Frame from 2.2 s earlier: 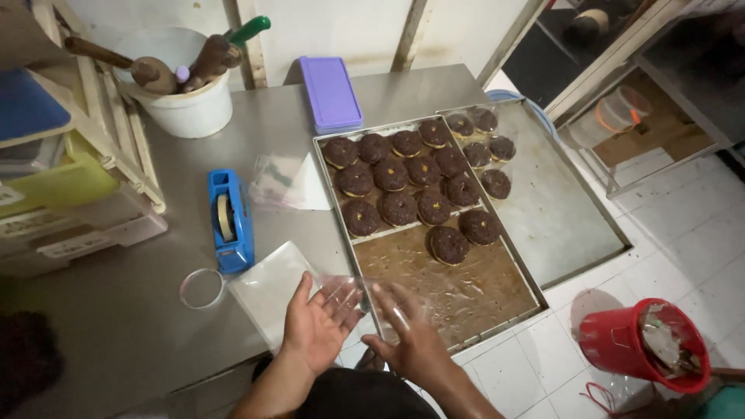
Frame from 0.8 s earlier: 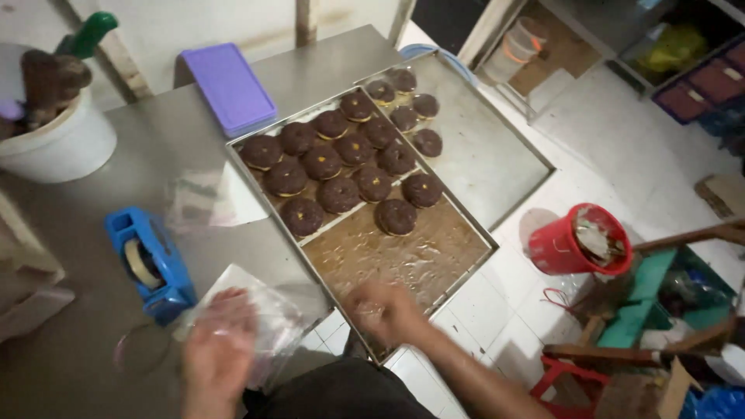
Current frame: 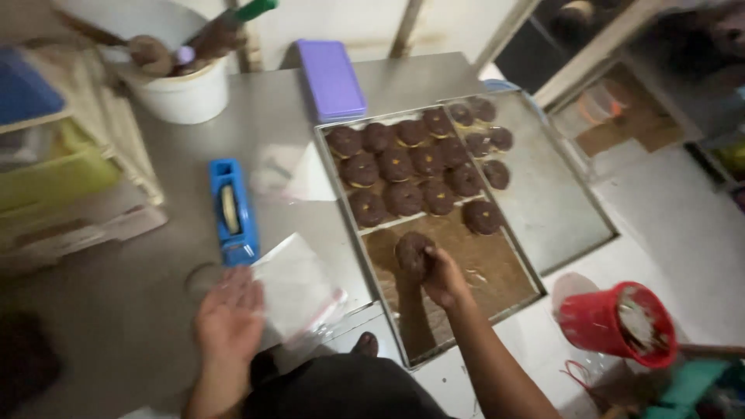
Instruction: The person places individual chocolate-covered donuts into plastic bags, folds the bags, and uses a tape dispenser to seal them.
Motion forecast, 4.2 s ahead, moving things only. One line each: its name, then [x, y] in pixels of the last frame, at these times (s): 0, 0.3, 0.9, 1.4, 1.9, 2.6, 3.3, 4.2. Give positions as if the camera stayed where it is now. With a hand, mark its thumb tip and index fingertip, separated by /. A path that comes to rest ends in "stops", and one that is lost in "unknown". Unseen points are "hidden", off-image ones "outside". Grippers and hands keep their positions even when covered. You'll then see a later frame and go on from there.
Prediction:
chocolate-covered donut: [413, 254] [362, 315] [321, 302] [304, 268] [345, 312] [309, 329] [363, 316] [343, 333]
clear plastic bag: [262, 297] [299, 288] [313, 300] [317, 265] [341, 299] [308, 315] [363, 305] [341, 327]
left hand: [224, 288]/[226, 275] [253, 274]/[257, 263] [249, 283]/[281, 269] [219, 282]/[264, 249] [312, 293]/[347, 285] [272, 310]/[295, 282] [353, 289]/[363, 264] [318, 317]/[334, 299]
right hand: [427, 251]/[416, 239] [378, 300]/[361, 293] [367, 292]/[350, 291] [365, 276]/[372, 284] [407, 249]/[393, 232] [359, 275]/[335, 273] [399, 305]/[365, 289] [367, 308]/[342, 309]

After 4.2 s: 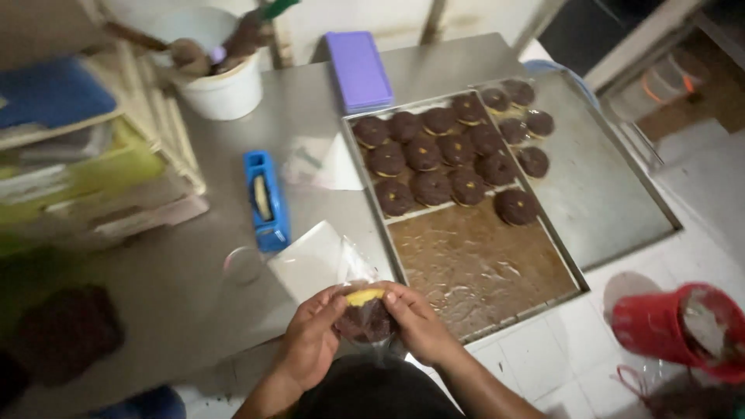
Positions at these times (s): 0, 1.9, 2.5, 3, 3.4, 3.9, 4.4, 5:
chocolate-covered donut: [365, 314] outside [240, 310] [233, 288] [226, 283] [172, 306] outside outside
clear plastic bag: [365, 310] outside [240, 310] [233, 288] [226, 283] [167, 309] outside outside
red and teal checkered cloth: [67, 335] [157, 312] [169, 305] stops
left hand: [343, 299]/[360, 283] outside [207, 278]/[234, 279] [204, 259]/[237, 262] [192, 258]/[232, 263] [129, 266]/[174, 263] outside/[85, 415] outside/[77, 411]
right hand: [391, 292]/[367, 293] [156, 328]/[161, 336] [251, 273]/[245, 281] [271, 219]/[266, 223] [275, 214]/[271, 230] [295, 246]/[296, 255] [132, 416]/outside [211, 401]/[227, 383]

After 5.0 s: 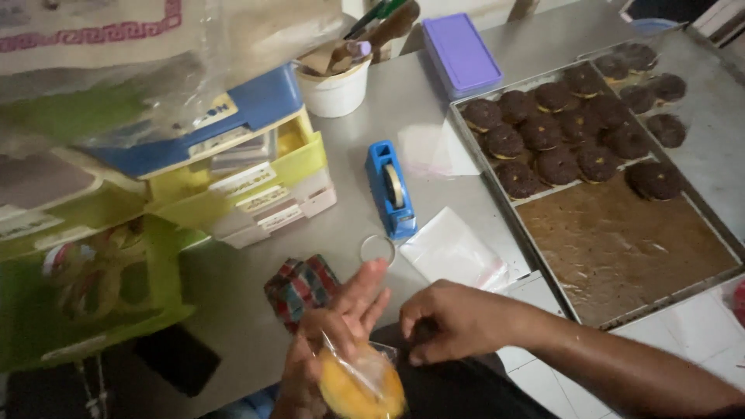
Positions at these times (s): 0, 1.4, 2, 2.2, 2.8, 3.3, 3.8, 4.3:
chocolate-covered donut: [361, 382] [725, 88] stops
clear plastic bag: [361, 378] [725, 88] stops
clear plastic bag: hidden hidden hidden hidden [453, 262] [506, 295] [616, 281] [695, 229]
right hand: [411, 368]/[418, 353] outside/[725, 129] [528, 276]/[521, 279] [484, 302]/[484, 294] [481, 307]/[469, 293] [518, 291]/[513, 284] [655, 303]/[636, 274] [723, 243]/[700, 235]

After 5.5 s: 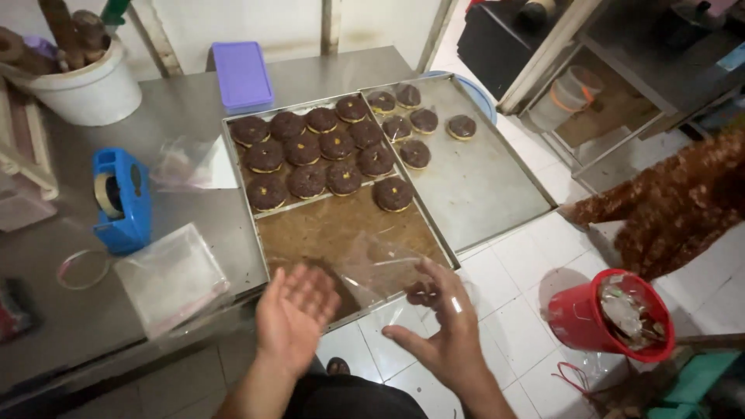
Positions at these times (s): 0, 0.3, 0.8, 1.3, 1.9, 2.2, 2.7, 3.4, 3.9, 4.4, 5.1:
chocolate-covered donut: [392, 193] [392, 193] [394, 198] [369, 220] [297, 296] [290, 304] [277, 277] [331, 315] [329, 308] [347, 305] [332, 326]
clear plastic bag: [390, 270] [350, 297] [172, 308] [159, 304] [279, 295] [289, 299] [291, 273] [326, 302] [323, 291] [341, 285] [329, 316]
left hand: [284, 273]/[297, 263] [300, 284]/[323, 281] [140, 308]/[147, 294] [97, 320]/[129, 291] [206, 280]/[242, 268] [218, 297]/[255, 275] [203, 298]/[258, 268] [303, 305]/[326, 281] [293, 294]/[323, 273] [331, 282]/[318, 255] [317, 308]/[330, 298]
right hand: [385, 331]/[421, 262] [350, 333]/[360, 288] [403, 193]/[408, 206] [377, 219]/[377, 215] [341, 299]/[323, 276] [336, 304]/[319, 285] [326, 285]/[320, 272] [368, 302]/[351, 271] [373, 338]/[373, 259] [388, 286]/[349, 279] [362, 302]/[334, 300]

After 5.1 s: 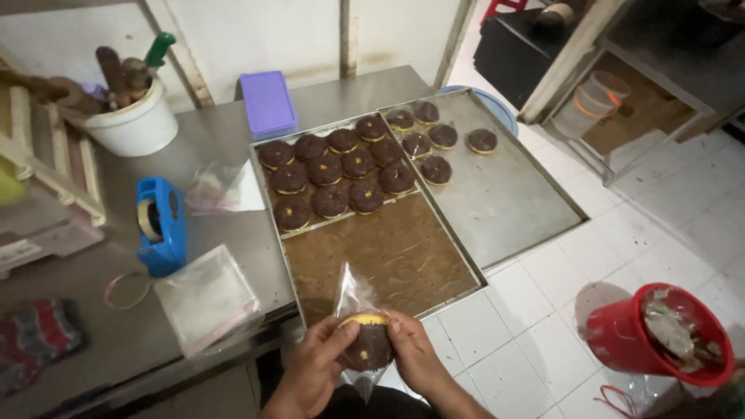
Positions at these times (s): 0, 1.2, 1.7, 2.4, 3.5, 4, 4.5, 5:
chocolate-covered donut: [365, 341] hidden outside outside [179, 304] [481, 205] [473, 162] [473, 162]
clear plastic bag: [362, 332] hidden outside outside [179, 304] [481, 205] [473, 162] [473, 162]
right hand: [395, 317]/[366, 316] [200, 259]/[206, 254] [166, 238]/[162, 247] [68, 280]/[73, 305] [207, 284]/[180, 287] [496, 195]/[489, 201] [425, 193]/[427, 201] [193, 340]/[189, 327]

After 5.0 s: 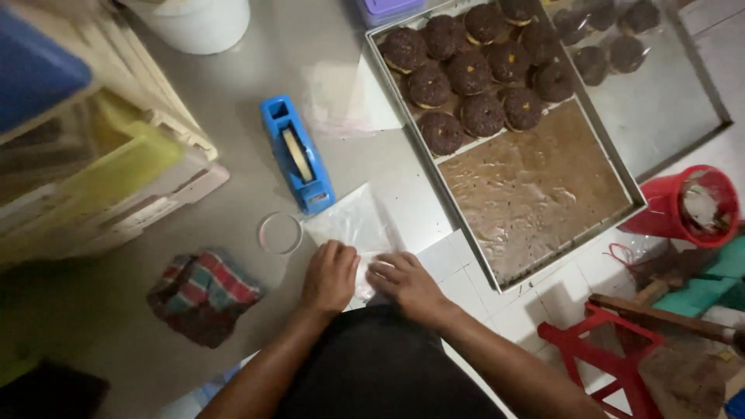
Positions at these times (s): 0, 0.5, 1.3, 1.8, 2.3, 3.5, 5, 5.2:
clear plastic bag: [355, 239] [357, 264] [350, 240] [377, 260] [404, 262] [457, 246] [396, 251] [331, 250]
left hand: [359, 258]/[351, 260] [364, 273]/[354, 258] [343, 256]/[336, 242] [364, 276]/[360, 259] [394, 300]/[368, 245] [418, 250]/[424, 238] [339, 228]/[337, 225] [292, 234]/[291, 234]
right hand: [377, 290]/[366, 277] [400, 287]/[390, 279] [436, 244]/[405, 209] [396, 279]/[396, 271] [443, 298]/[427, 275] [488, 283]/[500, 235] [427, 279]/[435, 229] [460, 186]/[452, 169]

